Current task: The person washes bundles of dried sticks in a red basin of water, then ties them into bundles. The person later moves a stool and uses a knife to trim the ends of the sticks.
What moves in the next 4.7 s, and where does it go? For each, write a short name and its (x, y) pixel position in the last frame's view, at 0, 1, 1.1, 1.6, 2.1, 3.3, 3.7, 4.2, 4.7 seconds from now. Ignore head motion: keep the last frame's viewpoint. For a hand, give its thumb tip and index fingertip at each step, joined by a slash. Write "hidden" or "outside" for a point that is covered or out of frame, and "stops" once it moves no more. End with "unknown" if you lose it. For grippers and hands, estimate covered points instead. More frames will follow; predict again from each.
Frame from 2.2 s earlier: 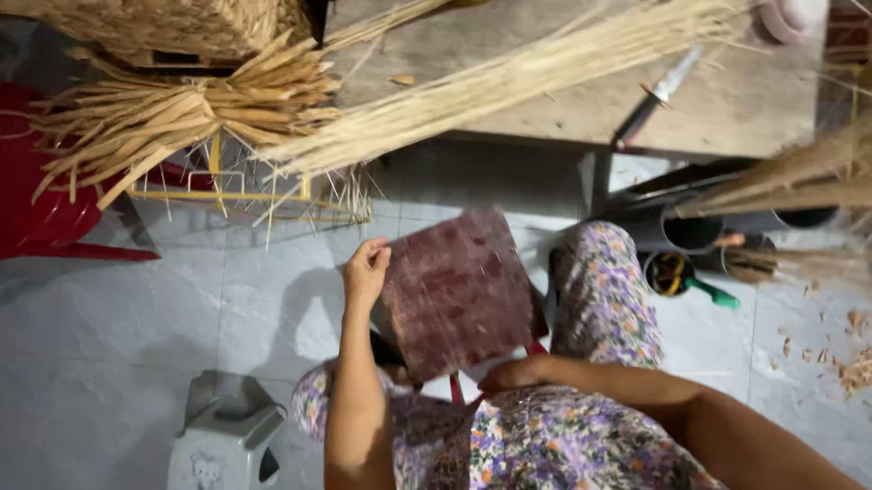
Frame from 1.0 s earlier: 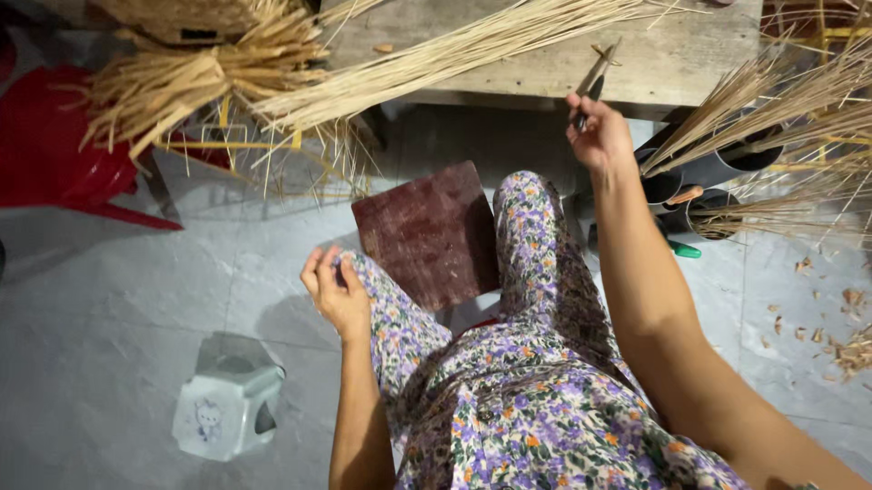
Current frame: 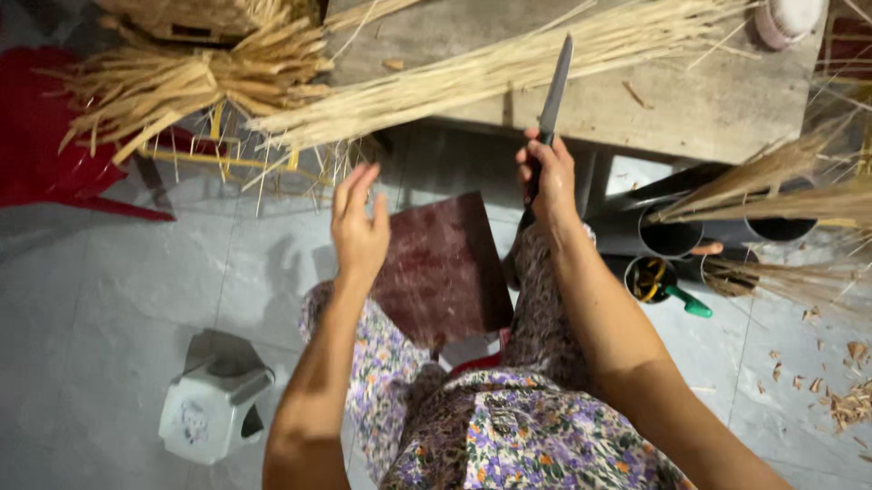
knife with black and red handle: (549, 122) (531, 151) (528, 148) (511, 141) (539, 204) (504, 230) (486, 248) (499, 249) (495, 241)
small bundle of thin dried sticks: (371, 12) outside outside (527, 44) (416, 222) (460, 264) (435, 263) (451, 262) (473, 242)
left hand: (380, 197)/(373, 172) outside outside (437, 151)/(445, 151) (405, 271)/(407, 263) (455, 296)/(459, 290) (435, 288)/(447, 288) (452, 286)/(454, 286) (462, 286)/(459, 281)
right hand: (534, 141)/(528, 131) (519, 160)/(513, 151) (519, 154)/(512, 145) (504, 149)/(496, 126) (517, 221)/(521, 211) (474, 254)/(477, 247) (477, 264)/(481, 266) (470, 265)/(466, 259) (471, 268)/(471, 263)

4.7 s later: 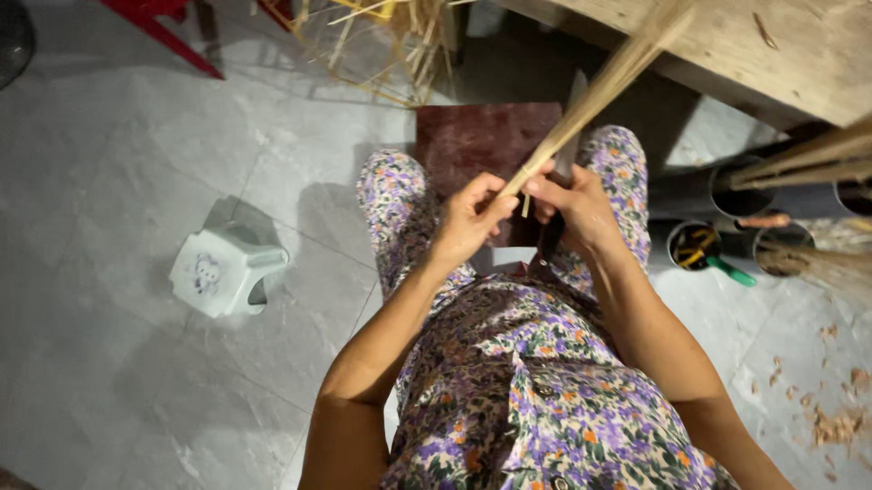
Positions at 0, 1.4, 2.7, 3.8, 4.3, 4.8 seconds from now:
knife with black and red handle: (563, 163) (574, 155) (810, 139) (671, 147) (811, 54) (837, 7)
small bundle of thin dried sticks: (565, 129) (538, 128) (484, 122) (509, 117) (487, 113) (498, 117)
left hand: (514, 202)/(512, 198) (505, 185)/(513, 195) (460, 184)/(473, 191) (475, 194)/(484, 190) (453, 211)/(460, 201) (455, 215)/(467, 203)
right hand: (534, 181)/(532, 178) (533, 179)/(541, 176) (742, 132)/(752, 129) (642, 148)/(650, 119) (774, 42)/(806, 28) (744, 57)/(760, 41)

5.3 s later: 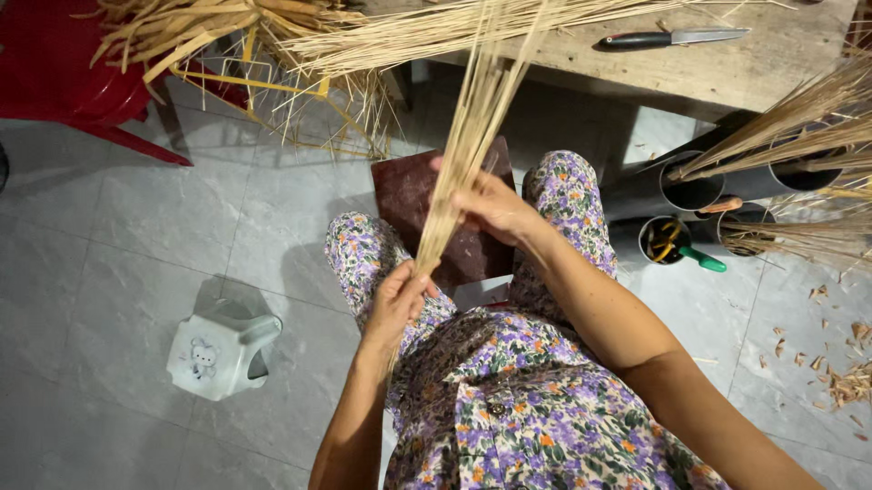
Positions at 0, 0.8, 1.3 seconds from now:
small bundle of thin dried sticks: (456, 177) (466, 110) (431, 114)
left hand: (425, 277)/(436, 267) (463, 168)/(469, 151) (477, 152)/(469, 135)
right hand: (450, 196)/(438, 177) (442, 113)/(444, 101) (437, 169)/(434, 132)

